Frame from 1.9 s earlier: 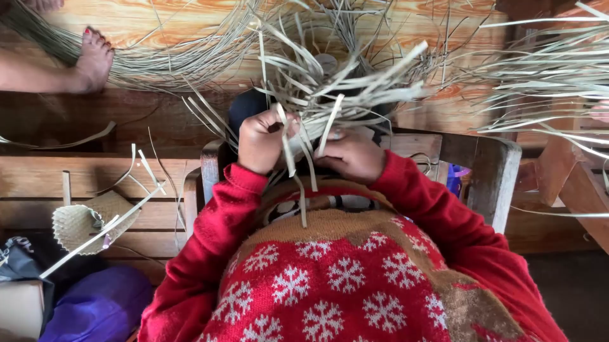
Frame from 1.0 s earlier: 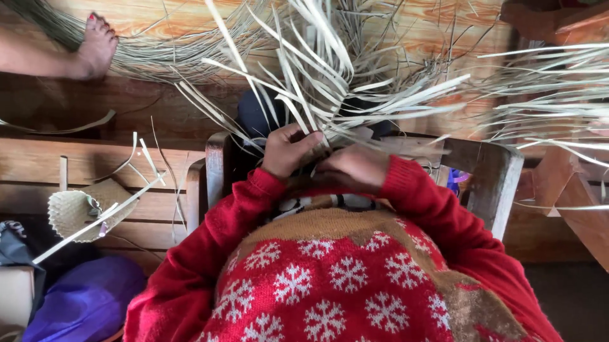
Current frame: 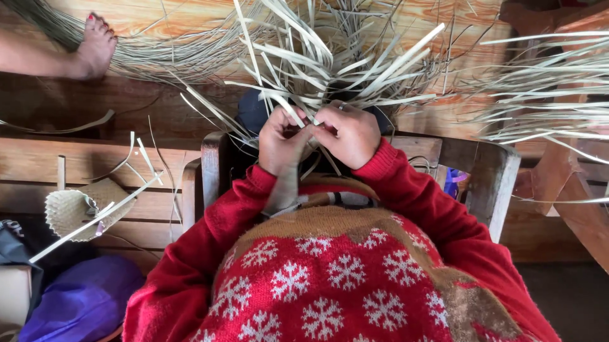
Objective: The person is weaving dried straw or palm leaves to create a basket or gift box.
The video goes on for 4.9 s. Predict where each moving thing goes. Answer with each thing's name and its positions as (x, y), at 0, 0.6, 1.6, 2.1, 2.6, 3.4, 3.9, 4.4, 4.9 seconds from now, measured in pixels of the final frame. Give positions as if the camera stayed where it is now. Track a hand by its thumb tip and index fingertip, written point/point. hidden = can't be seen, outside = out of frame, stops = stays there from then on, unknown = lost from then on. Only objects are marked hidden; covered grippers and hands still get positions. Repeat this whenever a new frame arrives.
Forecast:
partly woven palm-leaf basket with loose strands: (314, 106) (307, 116) (315, 123) (310, 118) (306, 118) (309, 120) (307, 117) (302, 113) (275, 121)
left hand: (316, 127)/(303, 117) (309, 136)/(303, 138) (299, 142)/(307, 145) (306, 138)/(313, 142) (301, 129)/(307, 130) (306, 145)/(309, 143) (302, 145)/(304, 150) (292, 145)/(289, 145) (249, 134)/(255, 124)
right hand: (312, 126)/(317, 122) (247, 225)/(242, 233) (335, 146)/(327, 132) (314, 109)/(314, 98) (311, 143)/(317, 139) (335, 115)/(332, 112) (317, 141)/(310, 132) (304, 133)/(302, 135) (288, 128)/(284, 130)

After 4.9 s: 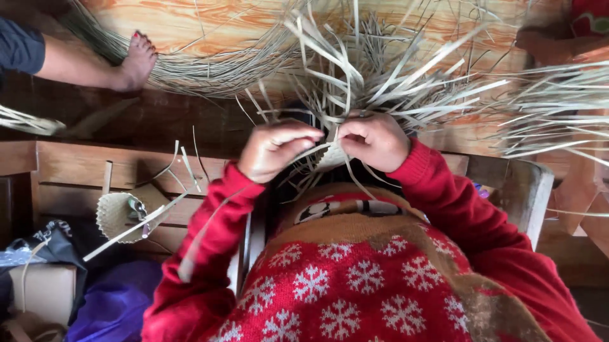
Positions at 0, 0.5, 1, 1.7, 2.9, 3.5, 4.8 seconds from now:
partly woven palm-leaf basket with loose strands: (335, 133) (322, 130) (355, 138) (357, 139) (358, 136) (364, 138) (366, 140)
left hand: (314, 144)/(322, 135) (316, 144)/(319, 143) (350, 145)/(355, 142) (352, 145)/(356, 147) (356, 154)/(361, 144) (361, 156)/(362, 153) (359, 153)/(363, 150)
right hand: (342, 140)/(340, 141) (325, 136)/(320, 136) (356, 139)/(351, 138) (360, 156)/(362, 141) (363, 150)/(362, 150) (359, 150)/(362, 153) (372, 145)/(373, 147)

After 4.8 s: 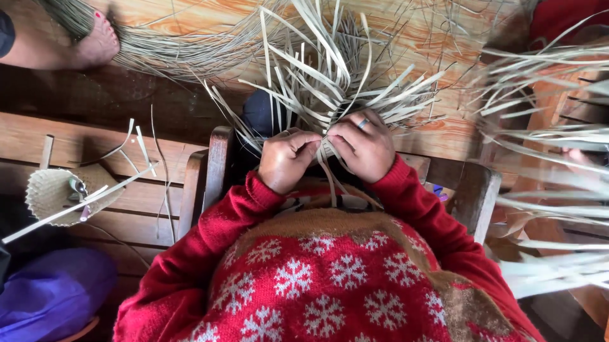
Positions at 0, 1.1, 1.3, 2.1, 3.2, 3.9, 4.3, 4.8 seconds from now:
right hand: (331, 132)/(332, 133) (325, 168)/(326, 167) (345, 138)/(342, 128) (331, 132)/(332, 136) (331, 117)/(327, 122) (339, 148)/(349, 142) (332, 144)/(330, 145) (327, 131)/(327, 121)

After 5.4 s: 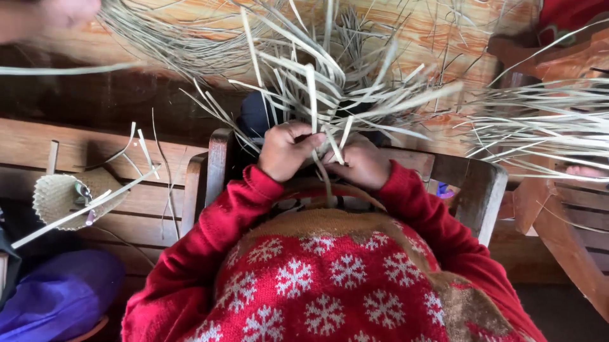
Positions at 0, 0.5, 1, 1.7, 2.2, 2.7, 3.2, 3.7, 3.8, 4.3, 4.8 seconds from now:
partly woven palm-leaf basket with loose strands: (325, 122) (310, 122) (309, 114) (311, 130) (308, 128) (313, 127) (308, 125) (309, 129) (308, 129) (308, 132) (304, 131)
left hand: (326, 136)/(321, 133) (315, 127)/(306, 117) (309, 125)/(302, 128) (284, 139)/(295, 141) (278, 130)/(292, 139) (294, 143)/(304, 147) (302, 149)/(311, 138) (301, 152)/(303, 148) (302, 152)/(304, 149) (300, 148)/(300, 154) (283, 140)/(293, 145)
right hand: (317, 164)/(322, 161) (319, 134)/(313, 119) (291, 147)/(294, 147) (320, 234)/(337, 281) (378, 268)/(379, 275) (338, 142)/(335, 130) (305, 148)/(318, 146) (317, 135)/(311, 133) (319, 131)/(313, 130) (322, 135)/(318, 138) (309, 135)/(307, 135)

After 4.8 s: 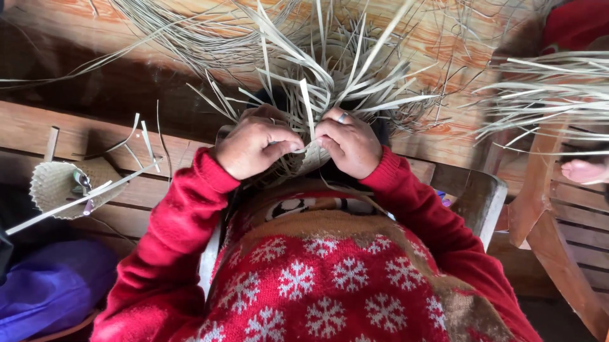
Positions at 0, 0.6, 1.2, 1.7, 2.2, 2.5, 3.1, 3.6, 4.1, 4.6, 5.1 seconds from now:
partly woven palm-leaf basket with loose strands: (314, 133) (317, 129) (321, 125) (324, 124) (330, 127) (327, 127) (324, 130) (324, 130) (323, 131) (327, 128) (329, 128)
left hand: (293, 140)/(302, 145) (312, 135)/(320, 132) (318, 128)/(324, 124) (317, 128)/(322, 127) (317, 132)/(323, 133) (320, 136)/(324, 139) (322, 140)/(321, 134) (316, 141)/(316, 134) (320, 140)/(323, 138) (326, 147)/(325, 135) (325, 144)/(329, 140)
right hand: (318, 137)/(316, 137) (320, 129)/(321, 126) (326, 125)/(325, 124) (322, 144)/(328, 128) (392, 120)/(390, 119) (328, 130)/(325, 131) (328, 130)/(328, 133) (332, 131)/(331, 133) (327, 133)/(328, 140) (334, 132)/(334, 135) (329, 136)/(328, 138)

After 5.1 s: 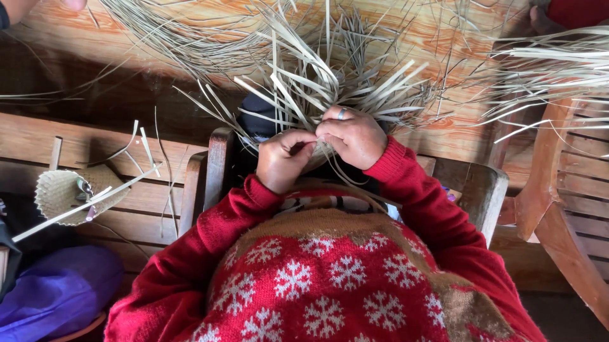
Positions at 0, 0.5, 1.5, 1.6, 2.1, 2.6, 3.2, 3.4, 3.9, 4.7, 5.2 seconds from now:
left hand: (316, 144)/(320, 139) (318, 144)/(316, 135) (318, 141)/(320, 137) (316, 137)/(319, 133) (308, 130)/(310, 126) (312, 132)/(314, 131) (314, 135)/(315, 135) (315, 141)/(315, 142) (316, 136)/(320, 137) (317, 136)/(319, 132) (320, 137)/(321, 130)
right hand: (320, 135)/(319, 137) (319, 132)/(324, 138) (322, 121)/(323, 125) (326, 134)/(329, 134) (328, 134)/(324, 131) (320, 131)/(321, 127) (316, 128)/(318, 131) (317, 133)/(319, 134) (325, 157)/(323, 157) (325, 132)/(320, 133) (328, 136)/(332, 128)

